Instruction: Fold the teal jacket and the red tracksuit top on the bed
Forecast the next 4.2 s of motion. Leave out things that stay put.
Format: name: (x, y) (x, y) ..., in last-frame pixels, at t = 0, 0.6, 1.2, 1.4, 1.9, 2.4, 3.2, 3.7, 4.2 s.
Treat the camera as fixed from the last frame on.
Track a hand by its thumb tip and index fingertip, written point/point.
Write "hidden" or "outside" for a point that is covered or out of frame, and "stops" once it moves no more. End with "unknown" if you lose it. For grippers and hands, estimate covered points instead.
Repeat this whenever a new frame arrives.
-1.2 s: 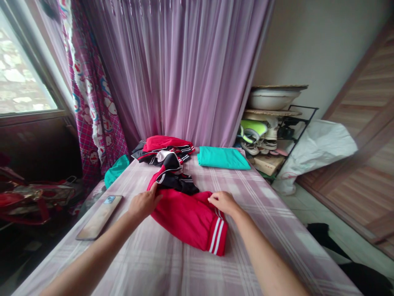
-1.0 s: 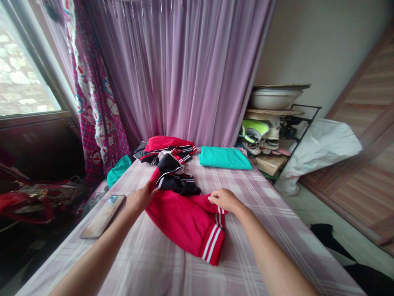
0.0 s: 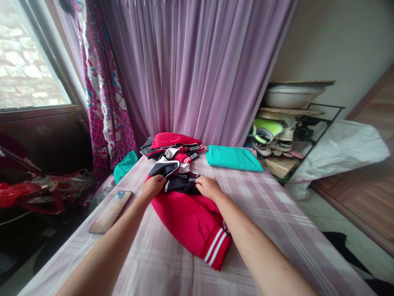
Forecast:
red, white and navy tracksuit top: (186, 207) (194, 205) (188, 207) (191, 209) (189, 211) (186, 212) (189, 159) (204, 183) (199, 183)
left hand: (165, 178)/(164, 181) (178, 196)/(176, 189) (140, 194)/(139, 189) (157, 191)/(153, 177) (137, 190)/(137, 193) (156, 187)/(149, 179) (189, 108)/(191, 104) (166, 175)/(164, 166) (161, 175)/(156, 168)

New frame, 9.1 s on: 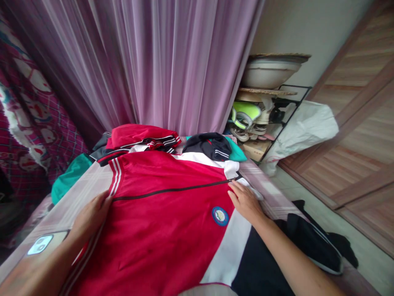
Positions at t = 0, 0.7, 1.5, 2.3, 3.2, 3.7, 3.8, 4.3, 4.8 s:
red, white and navy tracksuit top: (179, 212) (177, 216) (185, 213) (188, 213) (177, 226) (181, 218) (178, 215) (180, 215) (172, 224)
left hand: (111, 195)/(113, 192) (106, 223)/(94, 226) (104, 219)/(101, 219) (118, 215)/(109, 229) (97, 217)/(102, 223) (103, 221)/(101, 221) (102, 221)/(100, 222) (102, 220)/(100, 222) (102, 216)/(98, 218)
right hand: (232, 190)/(228, 184) (257, 205)/(258, 208) (255, 183)/(255, 184) (258, 186)/(260, 189) (203, 174)/(201, 169) (156, 160)/(158, 158) (159, 157)/(160, 154) (130, 182)/(132, 174) (186, 195)/(184, 183)

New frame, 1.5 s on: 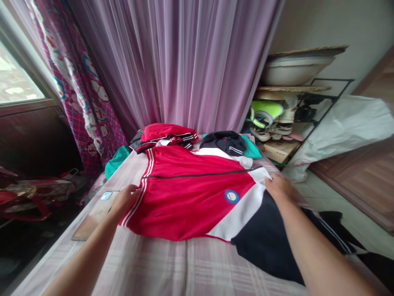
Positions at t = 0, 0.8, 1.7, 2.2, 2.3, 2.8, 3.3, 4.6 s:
red, white and navy tracksuit top: (197, 194) (199, 194) (190, 202) (193, 198) (191, 195) (193, 196) (186, 200) (192, 200)
left hand: (139, 189)/(137, 190) (148, 188)/(142, 197) (135, 186)/(137, 192) (139, 190)/(137, 191) (138, 190)/(136, 191) (138, 189)/(136, 192) (138, 187)/(135, 189) (156, 205)/(157, 196)
right hand: (264, 177)/(266, 179) (268, 180)/(271, 184) (214, 164)/(212, 161) (176, 152)/(177, 151) (178, 150)/(179, 148) (156, 167)/(157, 162) (198, 180)/(197, 171) (324, 200)/(317, 192)

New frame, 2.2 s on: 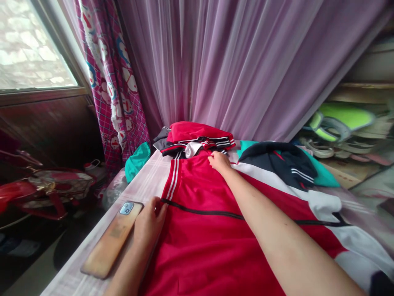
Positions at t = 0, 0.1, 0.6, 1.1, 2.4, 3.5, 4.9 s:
red, white and navy tracksuit top: (237, 230) (233, 225) (235, 227) (227, 233) (244, 242) (240, 239) (243, 250)
left hand: (165, 205)/(162, 204) (164, 204)/(161, 204) (164, 203)/(161, 204) (165, 200)/(159, 200) (187, 234)/(187, 217) (190, 236)/(187, 218) (183, 232)/(184, 216)
right hand: (209, 159)/(209, 157) (212, 156)/(212, 154) (185, 175)/(185, 167) (247, 207)/(244, 192) outside outside outside

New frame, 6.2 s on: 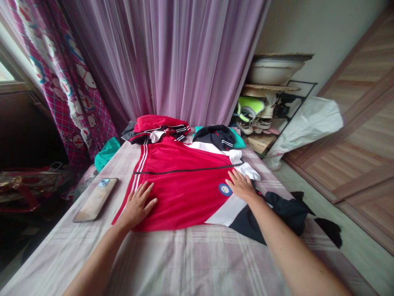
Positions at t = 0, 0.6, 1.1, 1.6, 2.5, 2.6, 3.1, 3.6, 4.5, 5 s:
left hand: (154, 197)/(154, 184) (134, 183)/(129, 184) (133, 180)/(128, 185) (137, 162)/(134, 170) (138, 164)/(135, 167) (139, 164)/(135, 166) (142, 152)/(139, 148) (155, 174)/(153, 166) (165, 180)/(166, 176) (169, 194)/(170, 185)
right hand: (227, 179)/(228, 171) (227, 180)/(228, 173) (226, 180)/(227, 173) (226, 181)/(226, 174) (215, 138)/(218, 138) (213, 140)/(215, 137) (198, 137)/(199, 137) (191, 177)/(189, 167) (212, 190)/(211, 178) (211, 197)/(210, 185)

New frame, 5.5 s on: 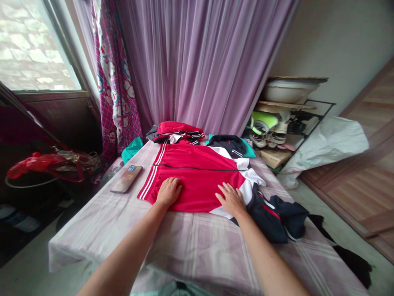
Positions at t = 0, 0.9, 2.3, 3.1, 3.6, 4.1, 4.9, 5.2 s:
left hand: (180, 186)/(181, 182) (191, 200)/(193, 195) (195, 201)/(196, 196) (188, 195)/(187, 195) (186, 194)/(183, 196) (185, 193)/(187, 192) (190, 197)/(193, 195) (188, 192)/(187, 193)
right hand: (217, 194)/(217, 186) (202, 186)/(201, 191) (198, 193)/(198, 193) (196, 193)/(198, 193) (199, 191)/(196, 192) stops

